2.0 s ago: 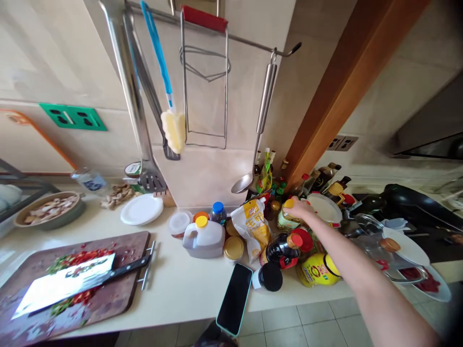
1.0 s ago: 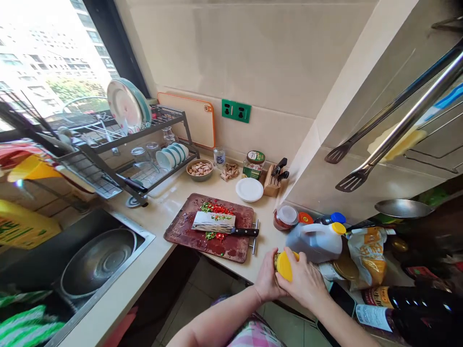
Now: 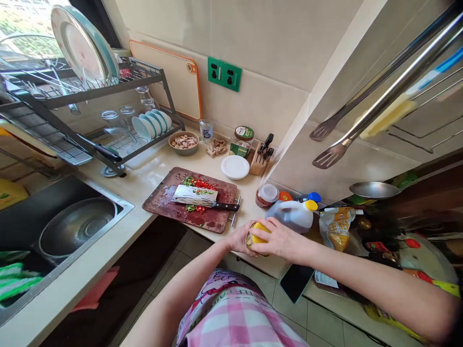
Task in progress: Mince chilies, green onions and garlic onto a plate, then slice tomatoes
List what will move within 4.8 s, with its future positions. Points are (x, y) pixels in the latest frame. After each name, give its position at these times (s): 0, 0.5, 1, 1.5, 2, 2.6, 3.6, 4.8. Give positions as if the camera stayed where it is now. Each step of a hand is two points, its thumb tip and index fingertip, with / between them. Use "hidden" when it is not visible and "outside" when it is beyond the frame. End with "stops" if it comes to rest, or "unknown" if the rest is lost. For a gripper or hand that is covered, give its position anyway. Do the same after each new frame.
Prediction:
yellow jar lid: (260, 233) (285, 246) (278, 240) (277, 249) (277, 249) hidden hidden hidden
pale green pickled peppers: hidden hidden hidden hidden (262, 214) (176, 205) stops
left hand: (258, 257)/(261, 225) (258, 260)/(259, 223) (250, 263)/(240, 229) (219, 284)/(212, 262) (182, 262)/(185, 246) (141, 262)/(146, 251) (193, 269)/(196, 257) (150, 268)/(154, 257)
right hand: (270, 249)/(252, 250) (282, 254)/(296, 240) (285, 242)/(280, 238) (254, 231)/(256, 233) (260, 213)/(262, 214) (170, 200)/(171, 199) (257, 235)/(257, 238) (183, 202)/(183, 202)

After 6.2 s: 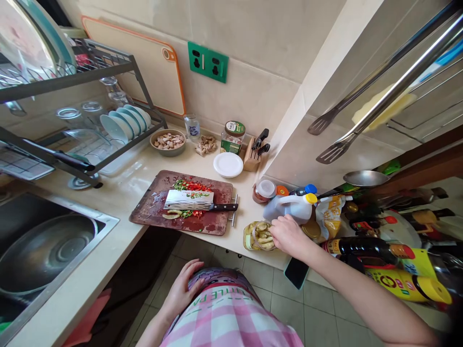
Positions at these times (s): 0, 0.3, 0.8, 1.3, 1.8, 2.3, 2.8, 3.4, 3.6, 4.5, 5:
left hand: (202, 278)/(204, 265) (203, 277)/(205, 264) (192, 277)/(195, 262) (145, 286)/(150, 273) (166, 266)/(172, 255) (205, 267)/(208, 257) (207, 278)/(208, 265) (172, 279)/(175, 266) (150, 287)/(154, 273) (249, 265)/(247, 222) (264, 255)/(256, 226)
right hand: (275, 235)/(275, 238) (281, 230)/(282, 234) (274, 223)/(276, 227) (178, 212)/(179, 215) (214, 230)/(213, 228) (269, 241)/(268, 244) (274, 235)/(274, 238) (195, 211)/(196, 214) (175, 208)/(176, 210) (271, 251)/(280, 233) (283, 250)/(284, 229)

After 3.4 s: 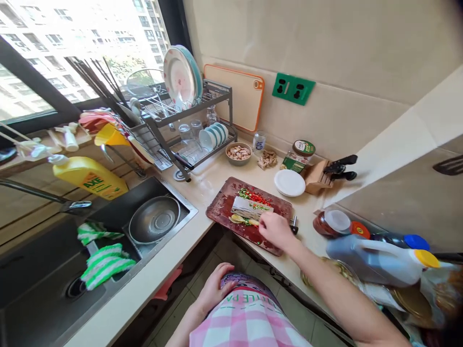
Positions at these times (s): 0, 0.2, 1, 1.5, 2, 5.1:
clear jar of pickled peppers: (334, 274) (334, 274) (334, 274) (341, 288) (332, 291) hidden
yellow jar lid: hidden hidden (350, 289) (362, 297) (342, 287) hidden
left hand: (234, 282)/(236, 270) (216, 281)/(218, 269) (317, 307)/(315, 254) (337, 304)/(326, 262) (338, 307)/(329, 263) (279, 295)/(281, 286)
right hand: (265, 224)/(264, 227) (243, 215)/(243, 217) (339, 300)/(354, 282) (361, 308)/(364, 280) (357, 314)/(329, 278) unknown

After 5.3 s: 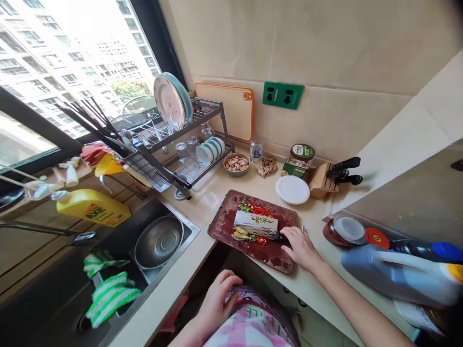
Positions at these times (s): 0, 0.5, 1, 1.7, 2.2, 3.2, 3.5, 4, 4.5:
black-handled cleaver: (258, 225) (260, 223) (260, 220) (244, 217) (245, 217) (241, 210) (239, 211) (239, 210) (235, 209)
pale green pickled peppers: (240, 234) hidden hidden (237, 221) stops
left hand: (241, 289)/(245, 282) (240, 242)/(246, 235) (241, 234)/(244, 228) (234, 226)/(235, 221) (233, 225)/(234, 224) (233, 227)/(235, 223) (234, 228)/(234, 221) (231, 226)/(233, 225) (231, 226)/(232, 225)
right hand: (286, 245)/(280, 234) (287, 241)/(278, 232) (275, 242)/(273, 235) (253, 235)/(253, 230) (249, 239)/(252, 234) (244, 232)/(247, 229) (243, 232)/(246, 228) stops

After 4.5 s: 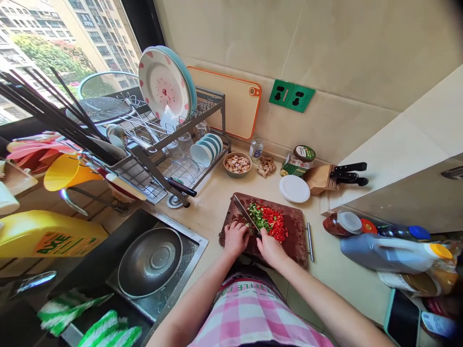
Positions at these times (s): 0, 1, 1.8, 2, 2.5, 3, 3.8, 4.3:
left hand: (249, 235)/(249, 234) (249, 233)/(249, 231) (247, 233)/(246, 230) (246, 232)/(247, 232) (243, 235)/(242, 228) (242, 232)/(242, 231) (244, 232)/(243, 231) (237, 231)/(239, 229)

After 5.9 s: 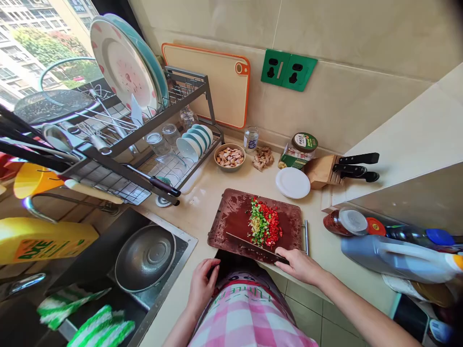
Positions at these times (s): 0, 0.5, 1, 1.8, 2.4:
black-handled cleaver: (253, 249) (272, 203) (269, 214) stops
left hand: (219, 266)/(221, 264) (231, 265)/(230, 258) (249, 208)/(251, 202) (242, 210)/(243, 201) (226, 247)/(225, 239)
right hand: (278, 262)/(278, 261) (296, 218)/(293, 216) (293, 221)/(291, 216) (296, 218)/(296, 216) (293, 216)/(292, 215)

